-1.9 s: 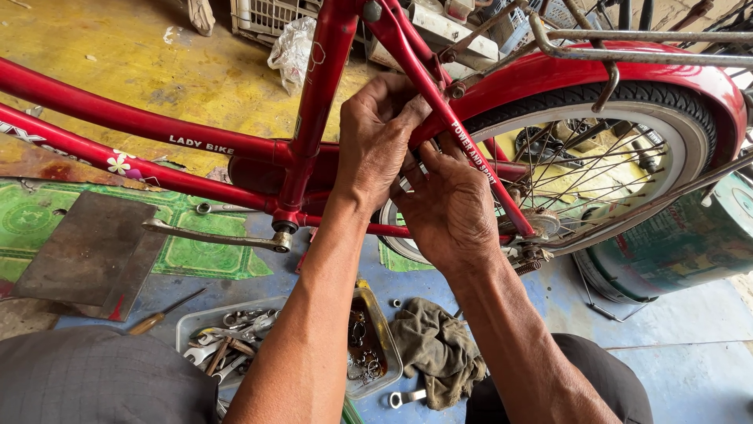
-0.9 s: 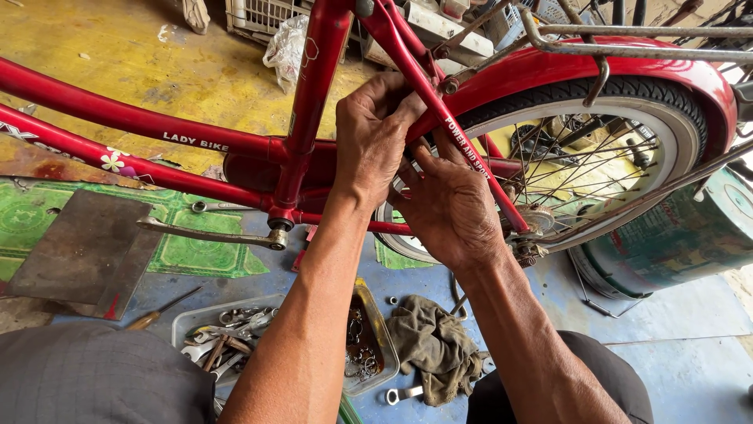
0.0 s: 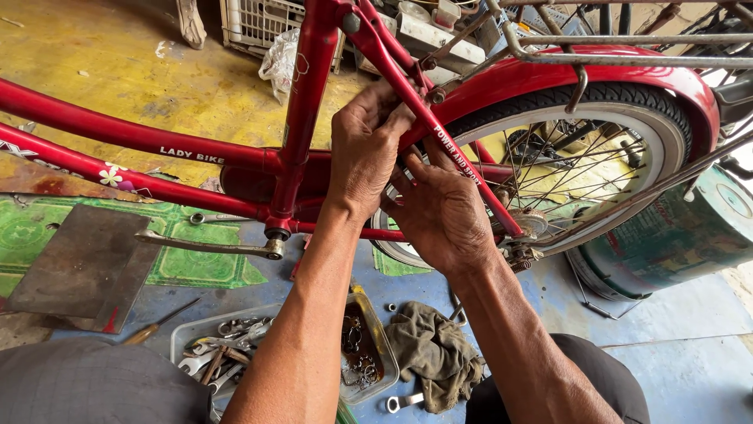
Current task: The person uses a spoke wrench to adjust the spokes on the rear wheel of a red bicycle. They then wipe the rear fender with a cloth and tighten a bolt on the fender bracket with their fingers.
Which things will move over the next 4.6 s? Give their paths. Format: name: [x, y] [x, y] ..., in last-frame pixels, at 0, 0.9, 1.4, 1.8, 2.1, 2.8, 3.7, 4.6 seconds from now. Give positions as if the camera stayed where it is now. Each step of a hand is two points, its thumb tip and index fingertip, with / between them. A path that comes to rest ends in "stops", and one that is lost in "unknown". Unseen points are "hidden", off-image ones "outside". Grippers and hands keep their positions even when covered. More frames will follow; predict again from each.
right hand: [414, 159]/[411, 122] [416, 158]/[413, 119] [413, 159]/[411, 120] [418, 156]/[411, 120] [440, 146]/[429, 137] [457, 139]/[470, 127] [435, 112]/[421, 121] [435, 115]/[424, 127]

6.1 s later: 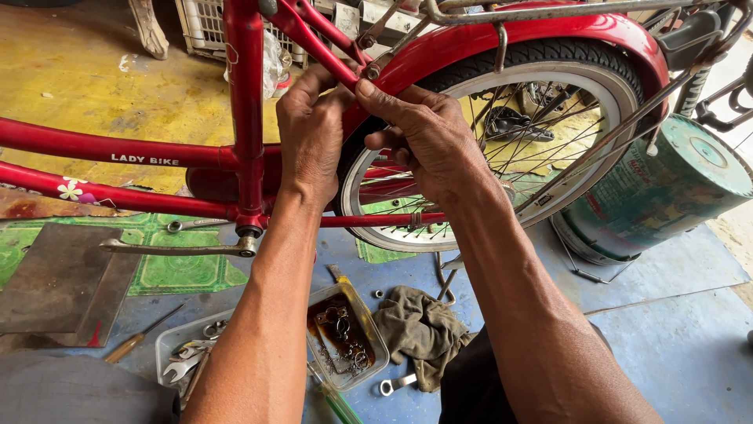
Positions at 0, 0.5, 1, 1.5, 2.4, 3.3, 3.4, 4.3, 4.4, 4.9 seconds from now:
small metal bolt: hidden hidden hidden hidden hidden [339, 90] [339, 92] [358, 206] [359, 215] [366, 256]
left hand: [348, 88]/[353, 71] [346, 87]/[351, 75] [354, 79]/[355, 76] [351, 85]/[359, 77] [359, 79]/[358, 74] [330, 87]/[342, 80] [325, 94]/[338, 88] [322, 186]/[313, 190] [326, 196]/[319, 203] [361, 254]/[358, 255]
right hand: [368, 93]/[368, 101] [369, 91]/[367, 96] [365, 86]/[366, 95] [369, 91]/[368, 96] [367, 89]/[370, 95] [360, 91]/[369, 92] [372, 89]/[381, 93] [408, 155]/[397, 158] [396, 176]/[391, 178] [371, 263]/[370, 258]

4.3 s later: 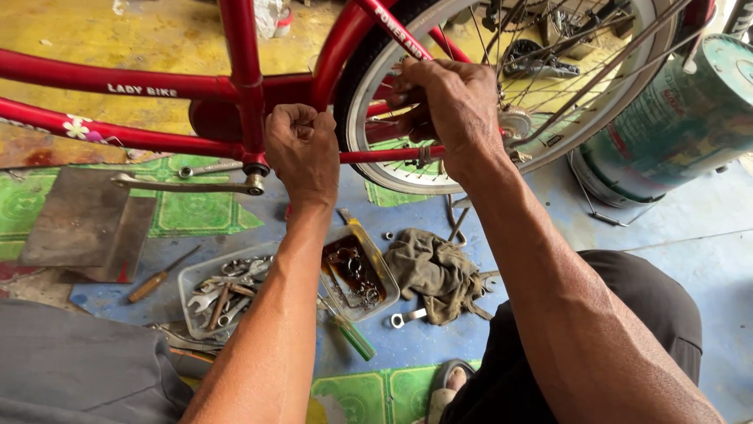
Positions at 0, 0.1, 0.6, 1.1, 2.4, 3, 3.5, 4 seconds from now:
small metal bolt: [361, 134] [363, 145] [373, 190] hidden hidden hidden [350, 204] [324, 190]
left hand: [323, 114]/[315, 119] [328, 125]/[321, 133] [367, 188]/[365, 191] [391, 226]/[395, 225] [413, 272]/[415, 275] [385, 214]/[384, 221] [346, 193]/[348, 196] [316, 187]/[319, 187]
right hand: [412, 69]/[400, 76] [399, 96]/[395, 100] [377, 196]/[376, 192] [411, 261]/[420, 242] [423, 259]/[431, 258] [403, 212]/[402, 206] [351, 202]/[364, 183] [331, 196]/[332, 195]

